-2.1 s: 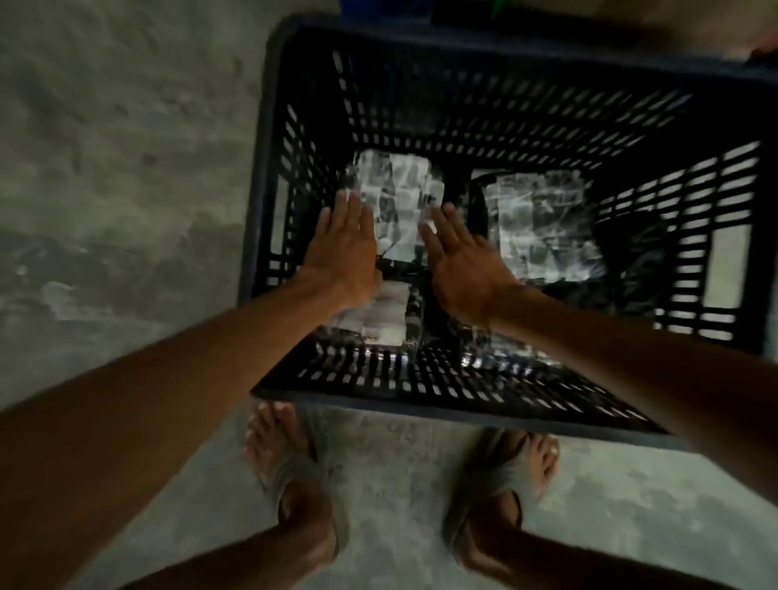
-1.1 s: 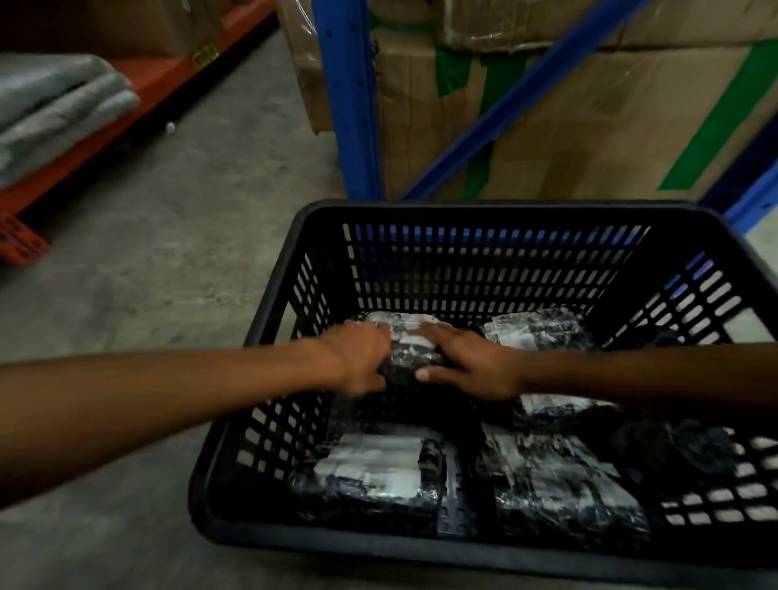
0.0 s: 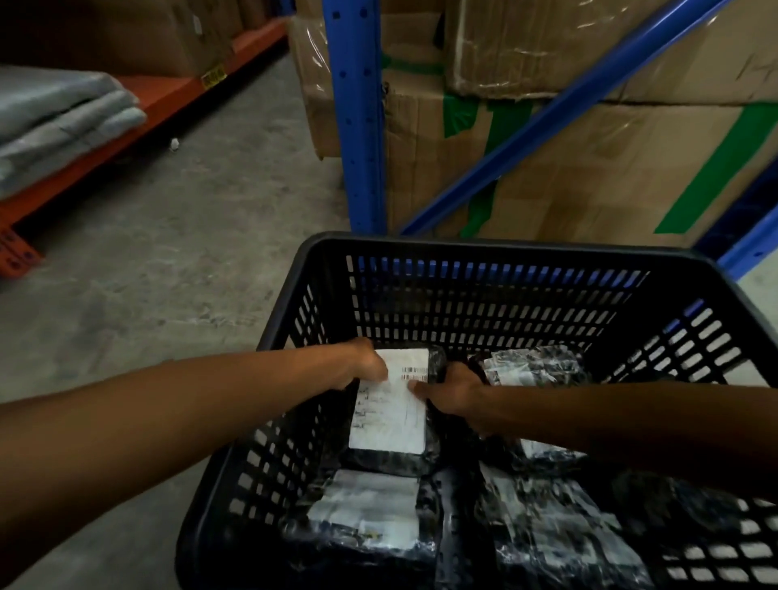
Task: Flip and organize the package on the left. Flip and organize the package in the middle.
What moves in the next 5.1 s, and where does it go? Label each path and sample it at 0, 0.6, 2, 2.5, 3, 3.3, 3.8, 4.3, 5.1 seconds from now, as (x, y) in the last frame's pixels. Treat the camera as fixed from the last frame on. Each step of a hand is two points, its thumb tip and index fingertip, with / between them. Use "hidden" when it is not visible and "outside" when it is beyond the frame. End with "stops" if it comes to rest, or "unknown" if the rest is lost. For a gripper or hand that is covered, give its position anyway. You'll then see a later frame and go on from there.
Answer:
black package with white label: (395, 408) (401, 452) (401, 452) (401, 452) (401, 452) (401, 452) (401, 452) (401, 452) hidden
black package with wide cream label: (362, 516) (362, 516) (419, 359) (403, 394) (410, 444) stops
large black package with QR label: (537, 383) (537, 383) (537, 383) (537, 383) (537, 383) (552, 392) (452, 389) (397, 360) (396, 361)
left hand: (381, 373)/(366, 351) (346, 468)/(356, 429) (397, 332)/(386, 339) (405, 376)/(377, 326) (527, 471)/(528, 377) (540, 421)/(543, 383) (430, 345)/(412, 358) (378, 343)/(367, 296) (489, 435)/(485, 386)
right hand: (405, 381)/(423, 378) (431, 441)/(408, 374) (442, 323)/(442, 343) (441, 371)/(447, 367) (593, 430)/(580, 371) (582, 420)/(569, 371) (477, 379)/(481, 366) (422, 357)/(458, 319) (551, 427)/(544, 384)

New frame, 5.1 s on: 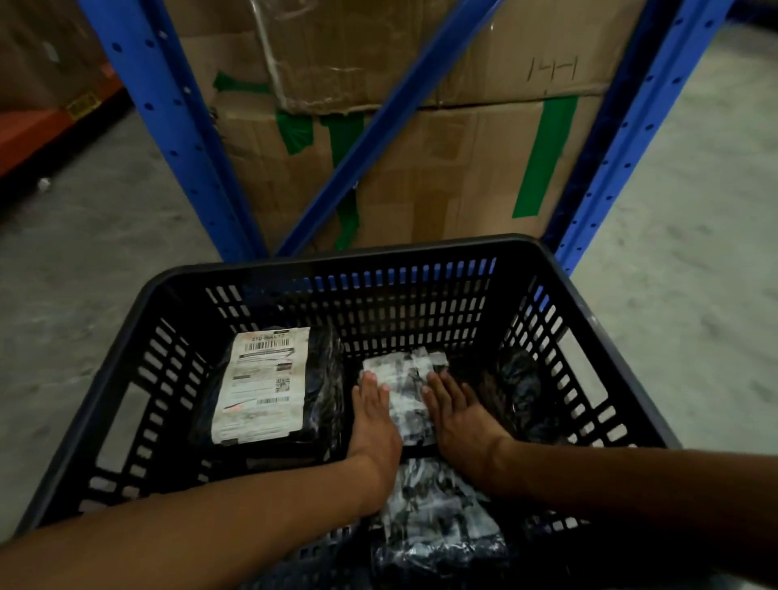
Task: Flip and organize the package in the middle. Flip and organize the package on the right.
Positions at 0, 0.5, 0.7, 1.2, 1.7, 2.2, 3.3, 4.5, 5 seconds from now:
black package with QR label: (408, 395) (428, 395) (426, 382) (425, 410) (413, 407) (422, 452) stops
shiny black package with wrinkled label: (435, 521) (435, 521) (435, 521) (435, 521) (435, 521) (435, 521) (431, 472) (412, 387) (410, 393)
left hand: (389, 437)/(382, 390) (393, 424)/(402, 384) (377, 322)/(390, 335) (396, 376)/(392, 381) (391, 399)/(354, 351) (342, 510)/(400, 458) (363, 404)/(374, 420) (393, 375)/(361, 331) unknown
right hand: (441, 417)/(432, 377) (468, 396)/(436, 367) (475, 324)/(451, 307) (422, 381)/(453, 334) (409, 379)/(455, 349) (477, 459)/(421, 432) (455, 419)/(469, 416) (441, 357)/(451, 348) (523, 441)/(487, 419)

